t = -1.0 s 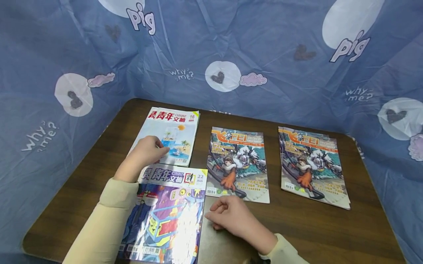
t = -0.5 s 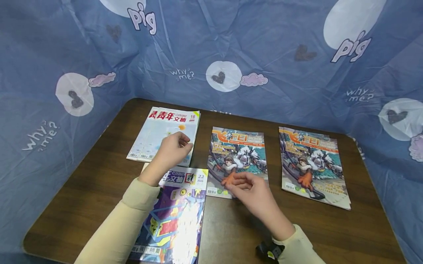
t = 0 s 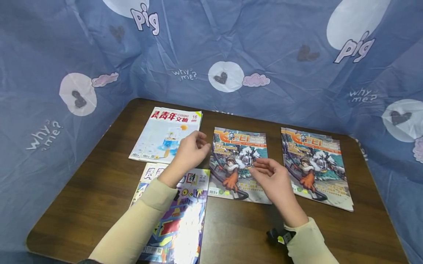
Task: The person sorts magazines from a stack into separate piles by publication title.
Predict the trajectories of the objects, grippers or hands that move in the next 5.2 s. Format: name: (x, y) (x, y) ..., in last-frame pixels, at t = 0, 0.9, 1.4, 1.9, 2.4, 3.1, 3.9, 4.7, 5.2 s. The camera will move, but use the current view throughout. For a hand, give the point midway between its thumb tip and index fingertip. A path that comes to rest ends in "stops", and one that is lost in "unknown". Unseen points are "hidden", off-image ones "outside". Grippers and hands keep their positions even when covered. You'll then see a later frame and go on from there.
orange-titled cartoon magazine: (240, 164) (240, 164) (240, 164) (240, 164) (240, 164) (240, 164) (242, 163) (245, 158) (251, 160)
left hand: (206, 141) (211, 142) (210, 144) (210, 145) (208, 148) (210, 149) (216, 152) (220, 146) (223, 146)
right hand: (248, 163) (271, 153) (273, 153) (272, 155) (267, 156) (264, 158) (265, 159) (267, 158) (272, 158)

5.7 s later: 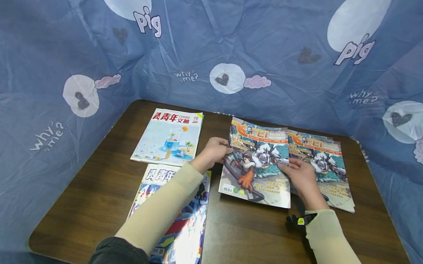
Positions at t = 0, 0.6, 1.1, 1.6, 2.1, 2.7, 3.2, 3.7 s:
orange-titled cartoon magazine: (258, 161) (272, 164) (294, 165) (309, 166) (319, 169) stops
left hand: (229, 146) (242, 147) (260, 149) (275, 150) (283, 154) (282, 156) (281, 157) (277, 160)
right hand: (279, 159) (292, 161) (312, 164) (327, 166) (336, 169) (337, 169) (337, 169) (342, 169)

